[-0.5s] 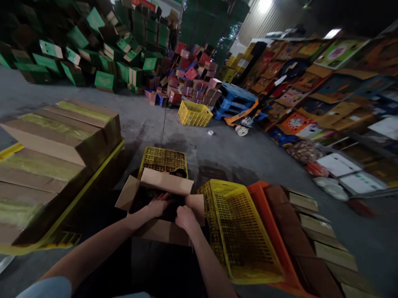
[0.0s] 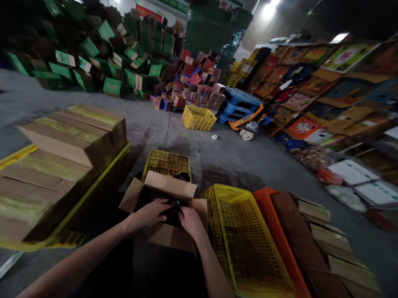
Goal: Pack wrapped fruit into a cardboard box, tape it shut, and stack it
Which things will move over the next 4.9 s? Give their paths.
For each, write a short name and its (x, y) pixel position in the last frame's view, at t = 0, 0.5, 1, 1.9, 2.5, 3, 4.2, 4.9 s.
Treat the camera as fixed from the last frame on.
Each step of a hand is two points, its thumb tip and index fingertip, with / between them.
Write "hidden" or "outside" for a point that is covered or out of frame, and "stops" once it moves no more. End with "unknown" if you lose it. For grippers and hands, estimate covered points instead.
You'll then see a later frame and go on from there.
left hand: (164, 216)/(173, 207) (129, 199)/(128, 190) (135, 194)/(135, 191) (129, 197)/(122, 188) (126, 201)/(115, 192) (127, 202)/(119, 192) (139, 208)/(142, 196) (140, 211)/(147, 197)
right hand: (181, 212)/(179, 212) (202, 210)/(204, 206) (200, 206)/(201, 203) (201, 214)/(209, 208) (199, 221)/(204, 214) (197, 218)/(197, 214) (194, 219)/(197, 208) (187, 220)/(190, 206)

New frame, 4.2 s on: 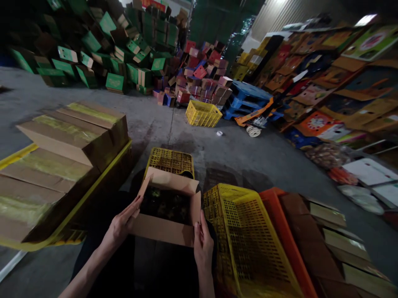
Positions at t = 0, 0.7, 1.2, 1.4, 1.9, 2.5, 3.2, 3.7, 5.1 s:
left hand: (139, 211)/(142, 198) (140, 213)/(146, 199) (143, 214)/(151, 200) (144, 214)/(151, 200) (135, 211)/(140, 194) (143, 213)/(150, 203) (145, 215)/(151, 208) (144, 215)/(150, 208) (146, 218)/(150, 210)
right hand: (196, 224)/(200, 211) (188, 224)/(192, 210) (185, 223)/(186, 210) (184, 223)/(185, 210) (193, 222)/(196, 209) (185, 223)/(186, 210) (182, 224)/(181, 212) (180, 225)/(185, 210) (181, 224)/(182, 216)

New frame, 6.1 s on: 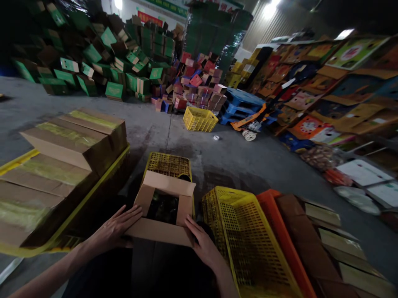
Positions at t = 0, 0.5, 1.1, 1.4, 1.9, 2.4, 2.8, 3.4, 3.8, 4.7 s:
left hand: (133, 241)/(142, 213) (133, 227)/(140, 211) (136, 221)/(139, 214) (136, 220)/(139, 211) (138, 217)/(139, 210) (137, 215)/(136, 201) (138, 213)/(135, 198) (138, 211)/(137, 196) (139, 207)/(135, 192) (139, 207)/(128, 190)
right hand: (193, 240)/(184, 219) (187, 235)/(184, 220) (189, 229)/(187, 219) (191, 226)/(188, 218) (191, 223)/(188, 218) (191, 221)/(188, 219) (191, 220)/(188, 218) (194, 222)/(195, 219) (193, 220)/(193, 221) (192, 218)/(193, 219)

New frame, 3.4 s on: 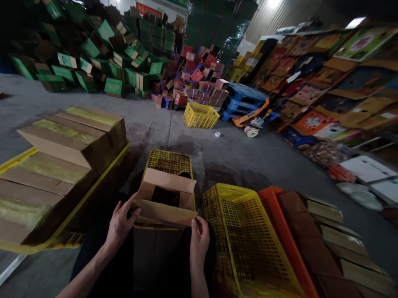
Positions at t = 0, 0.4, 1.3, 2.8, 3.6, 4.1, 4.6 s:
left hand: (139, 209)/(138, 194) (139, 205)/(135, 190) (140, 204)/(129, 187) (140, 204)/(131, 187) (140, 203)/(131, 186) (162, 222)/(167, 208) (162, 216)/(166, 207)
right hand: (195, 220)/(196, 217) (194, 218)/(194, 218) (193, 216)/(194, 216) (190, 220)/(189, 213) (182, 220)/(182, 211) (179, 214)/(177, 210) (186, 185)/(183, 178)

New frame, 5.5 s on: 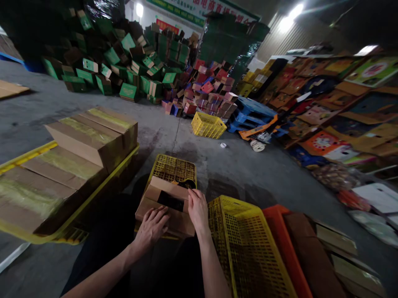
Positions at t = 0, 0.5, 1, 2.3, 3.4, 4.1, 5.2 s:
left hand: (163, 224)/(170, 216) (163, 224)/(170, 215) (163, 223)/(170, 215) (148, 199)/(152, 190) (150, 193)/(149, 187) (149, 198)/(149, 192) (148, 197)/(148, 194)
right hand: (192, 195)/(187, 188) (190, 203)/(185, 198) (188, 211)/(184, 204) (199, 217)/(198, 210) (200, 211)/(197, 209) (196, 216)/(196, 211) (195, 215)/(195, 212)

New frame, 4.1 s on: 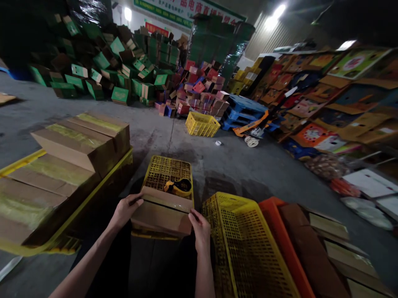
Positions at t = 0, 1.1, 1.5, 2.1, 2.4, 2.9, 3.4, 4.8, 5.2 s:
left hand: (143, 199)/(143, 194) (142, 199)/(143, 195) (142, 199)/(144, 196) (144, 197)/(141, 192) (144, 196)/(141, 190) (149, 197)/(145, 190) (150, 199)/(146, 193) stops

